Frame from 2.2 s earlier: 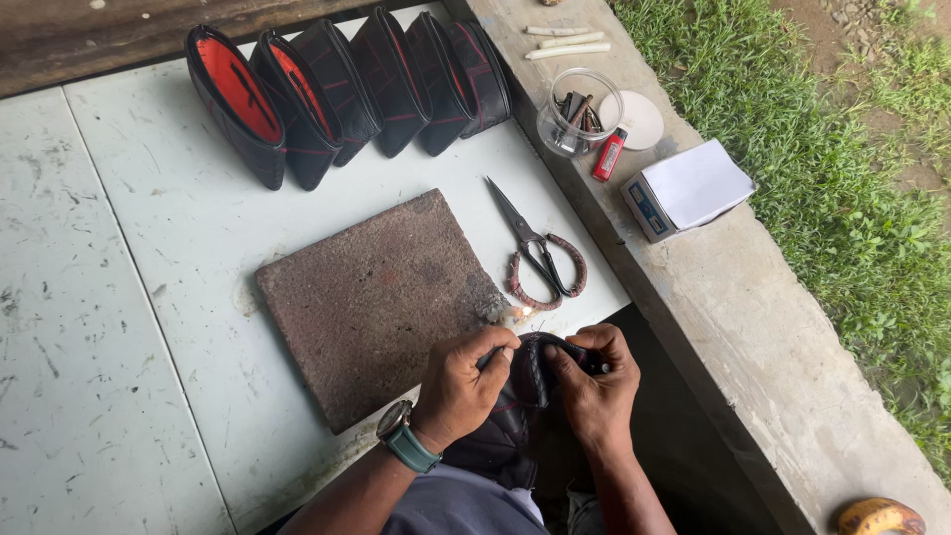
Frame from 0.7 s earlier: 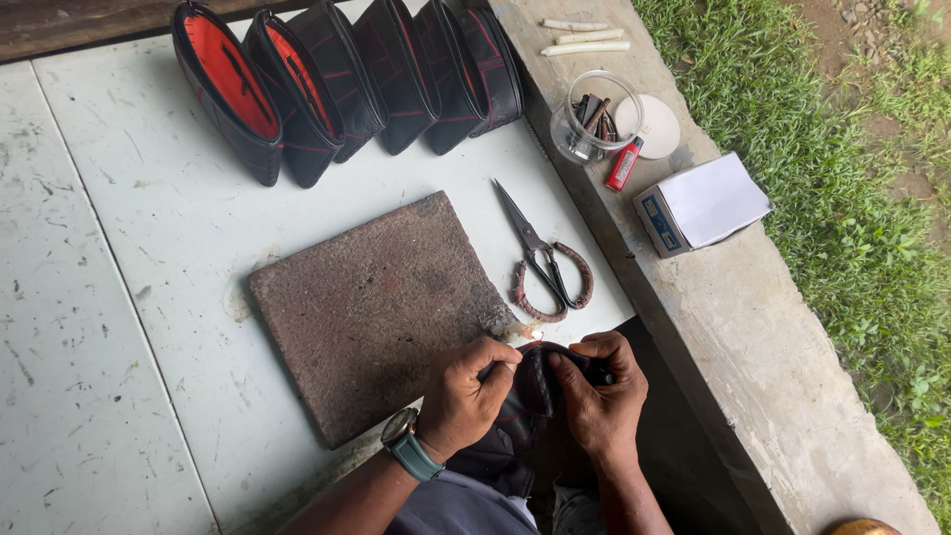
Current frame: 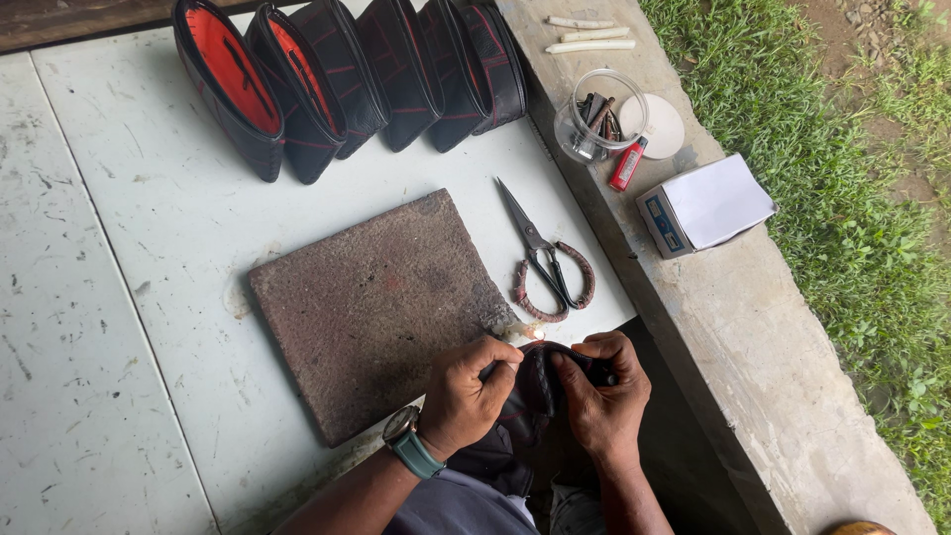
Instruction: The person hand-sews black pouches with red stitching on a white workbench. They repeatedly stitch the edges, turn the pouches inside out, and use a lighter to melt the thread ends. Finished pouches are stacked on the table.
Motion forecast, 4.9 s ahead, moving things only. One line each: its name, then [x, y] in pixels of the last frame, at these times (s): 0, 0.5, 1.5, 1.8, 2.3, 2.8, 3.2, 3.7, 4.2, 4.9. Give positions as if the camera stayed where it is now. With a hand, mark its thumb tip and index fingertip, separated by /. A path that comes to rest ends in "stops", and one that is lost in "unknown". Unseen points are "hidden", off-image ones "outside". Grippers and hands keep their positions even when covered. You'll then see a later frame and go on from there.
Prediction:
black pouch with red stitching: [525, 407] [524, 404] [523, 403] [537, 410] [494, 471] [460, 513] [448, 517] [467, 524] [453, 500] [483, 502]
small black thread snips: [603, 374] [600, 372] [598, 371] [613, 395] outside [607, 534] [596, 517] [620, 454] outside hidden
left hand: [514, 358]/[516, 357] [511, 359]/[513, 356] [510, 358]/[512, 356] [509, 386]/[509, 377] [500, 515]/[504, 519] outside outside outside outside outside/[494, 525]
right hand: [557, 358]/[577, 356] [554, 357]/[572, 358] [552, 355]/[569, 355] [553, 393]/[586, 368] outside outside outside/[569, 523] [576, 458]/[611, 440] outside [534, 435]/[493, 397]

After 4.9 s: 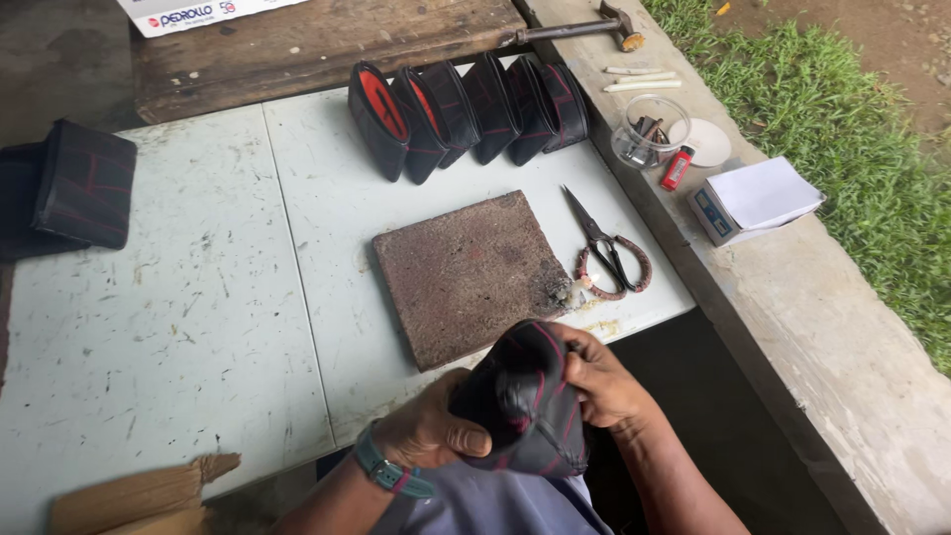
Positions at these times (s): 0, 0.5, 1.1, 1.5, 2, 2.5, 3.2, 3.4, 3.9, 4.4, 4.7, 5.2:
black pouch with red stitching: [523, 398] [466, 359] [483, 346] [487, 337] [484, 336] [489, 341] [493, 349] [484, 351] [485, 355] [483, 341] [484, 347] [483, 363]
left hand: [488, 445]/[526, 396] [453, 330]/[474, 315] [454, 305]/[475, 299] [446, 309]/[466, 296] [465, 325]/[472, 291] [481, 337]/[489, 312] [483, 334]/[486, 311] [432, 305]/[425, 291] [416, 308]/[438, 301] [428, 303]/[421, 296] [433, 313]/[427, 309] [412, 315]/[405, 313]
right hand: [571, 362]/[541, 345] [565, 390]/[509, 351] [499, 411]/[521, 351] [513, 398]/[540, 360] [520, 375]/[522, 364] [524, 381]/[521, 363] [512, 394]/[514, 377] [509, 395]/[519, 381] [508, 397]/[508, 385] [516, 389]/[527, 365] [522, 393]/[532, 370] [523, 406]/[525, 383]

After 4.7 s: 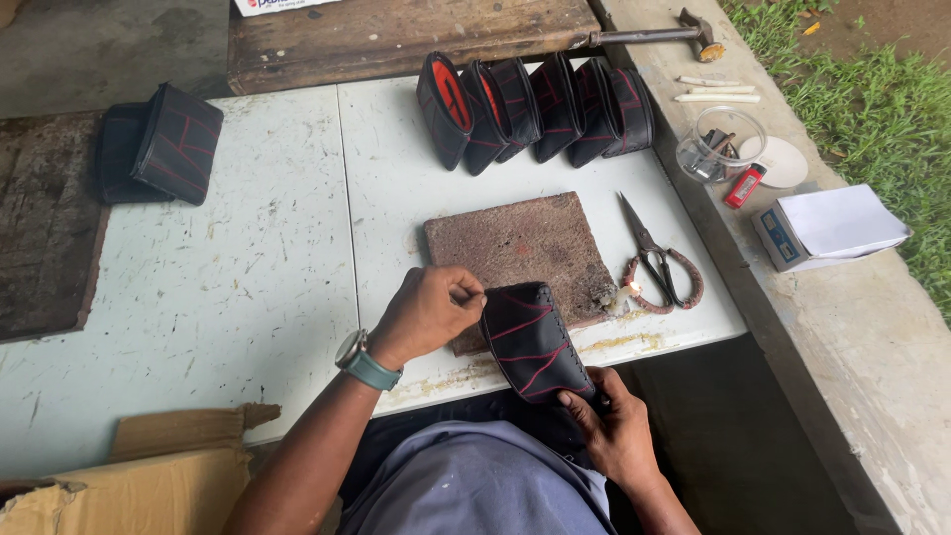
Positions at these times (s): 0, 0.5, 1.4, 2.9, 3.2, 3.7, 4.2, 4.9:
black pouch with red stitching: [532, 342] [529, 359] [545, 383] [611, 405] [608, 400] [500, 378] [488, 326] [481, 303]
left hand: [486, 300]/[481, 295] [465, 300]/[458, 298] [517, 366]/[515, 318] [626, 386]/[622, 358] [612, 389]/[609, 357] [507, 338]/[561, 367] [400, 309]/[486, 319] [419, 327]/[473, 309]
right hand: [564, 395]/[577, 374] [564, 408]/[569, 386] [589, 420]/[590, 389] [641, 382]/[637, 376] [646, 374]/[639, 378] [560, 348]/[559, 345] [551, 308]/[562, 326] [536, 277]/[536, 295]

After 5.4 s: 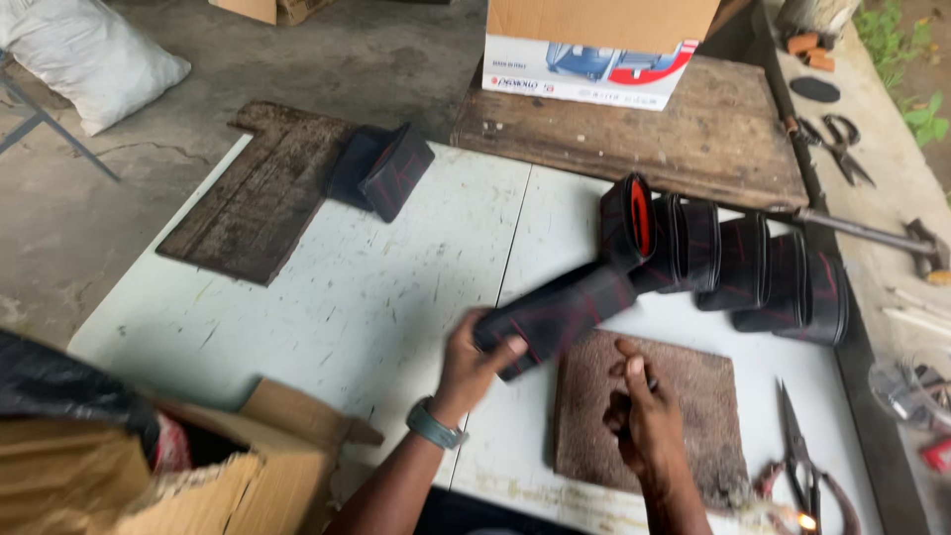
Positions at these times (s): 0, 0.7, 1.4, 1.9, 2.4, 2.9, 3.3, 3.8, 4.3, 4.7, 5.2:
black pouch with red stitching: [556, 318] [454, 187] stops
black pouch with red stitching: [627, 220] [641, 219] [629, 505] outside outside outside outside outside outside outside outside
small black thread snips: [649, 380] hidden hidden hidden hidden outside outside outside outside outside outside
left hand: [516, 342]/[500, 317] [427, 216]/[388, 210] [684, 450]/[707, 481] outside outside outside outside/[811, 532] [795, 505]/[798, 503] [779, 505]/[782, 503] [770, 510]/[770, 508] outside/[817, 512]
right hand: [638, 364]/[623, 362] [620, 249]/[650, 231] outside/[663, 518] outside outside outside outside outside outside outside outside

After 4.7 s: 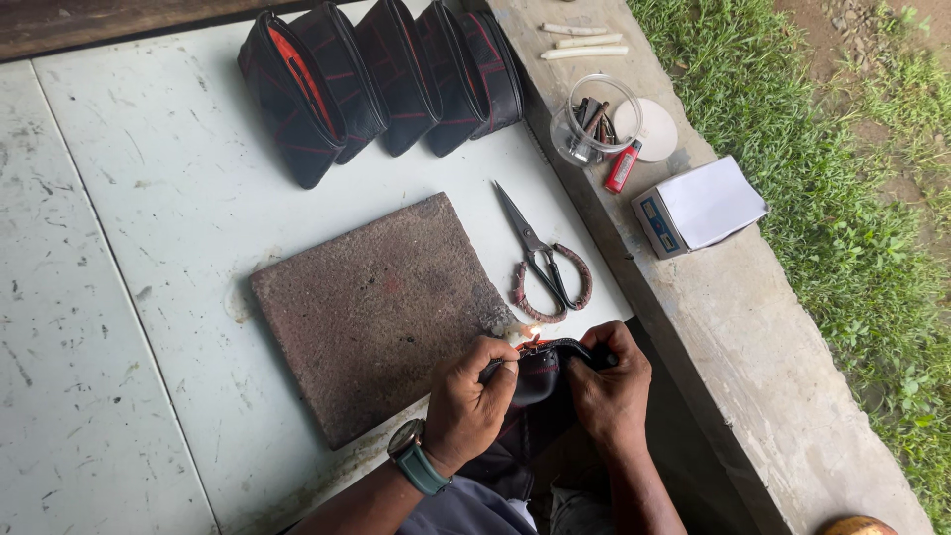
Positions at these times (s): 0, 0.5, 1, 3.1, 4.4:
black pouch with red stitching: [538, 373] [549, 426] [513, 480] hidden [551, 428]
small black thread snips: [602, 357] [624, 433] [621, 495] hidden [625, 422]
left hand: [514, 360]/[513, 359] [529, 436]/[538, 390] outside/[493, 437] [502, 447]/[484, 426] [532, 390]/[527, 388]
right hand: [572, 355]/[585, 354] [592, 417]/[607, 412] [575, 468]/[593, 473] unknown

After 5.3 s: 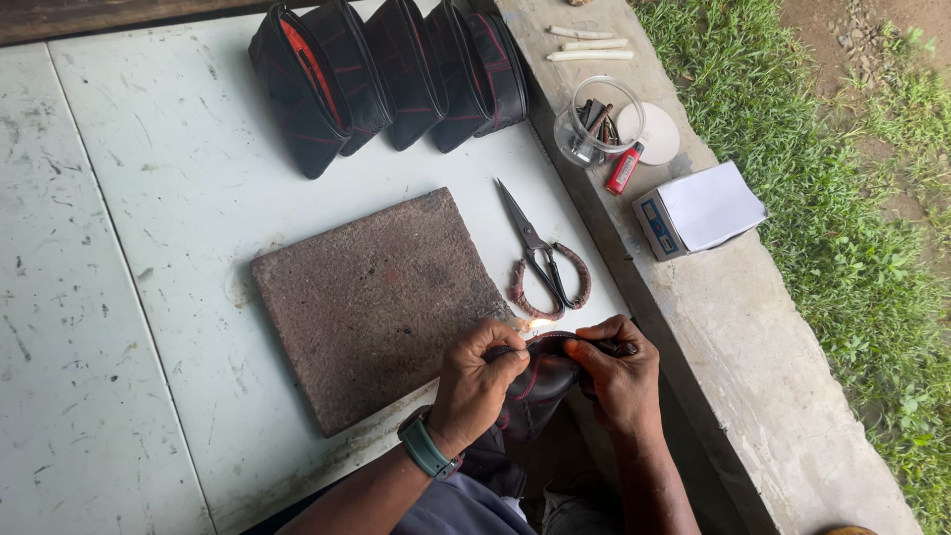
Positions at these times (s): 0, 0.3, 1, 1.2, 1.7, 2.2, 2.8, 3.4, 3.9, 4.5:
black pouch with red stitching: [541, 379] [542, 378] [543, 376] [543, 375] [545, 376] [550, 377] [548, 378] [549, 376] [547, 378] [470, 422]
small black thread snips: [615, 348] [616, 348] [619, 344] [620, 341] [621, 342] [624, 341] [620, 341] [620, 338] [617, 341] [680, 529]
left hand: [524, 355]/[522, 356] [526, 354]/[527, 353] [526, 351]/[525, 353] [526, 350]/[525, 353] [529, 351]/[528, 353] [531, 354]/[530, 359] [530, 357]/[527, 363] [529, 354]/[526, 358] [529, 357]/[526, 361] outside/[493, 528]
right hand: [573, 341]/[583, 340] [573, 340]/[583, 338] [575, 338]/[584, 335] [575, 337]/[586, 333] [577, 337]/[586, 333] [578, 339]/[588, 333] [575, 338]/[581, 331] [576, 335]/[584, 331] [576, 342]/[586, 334] outside

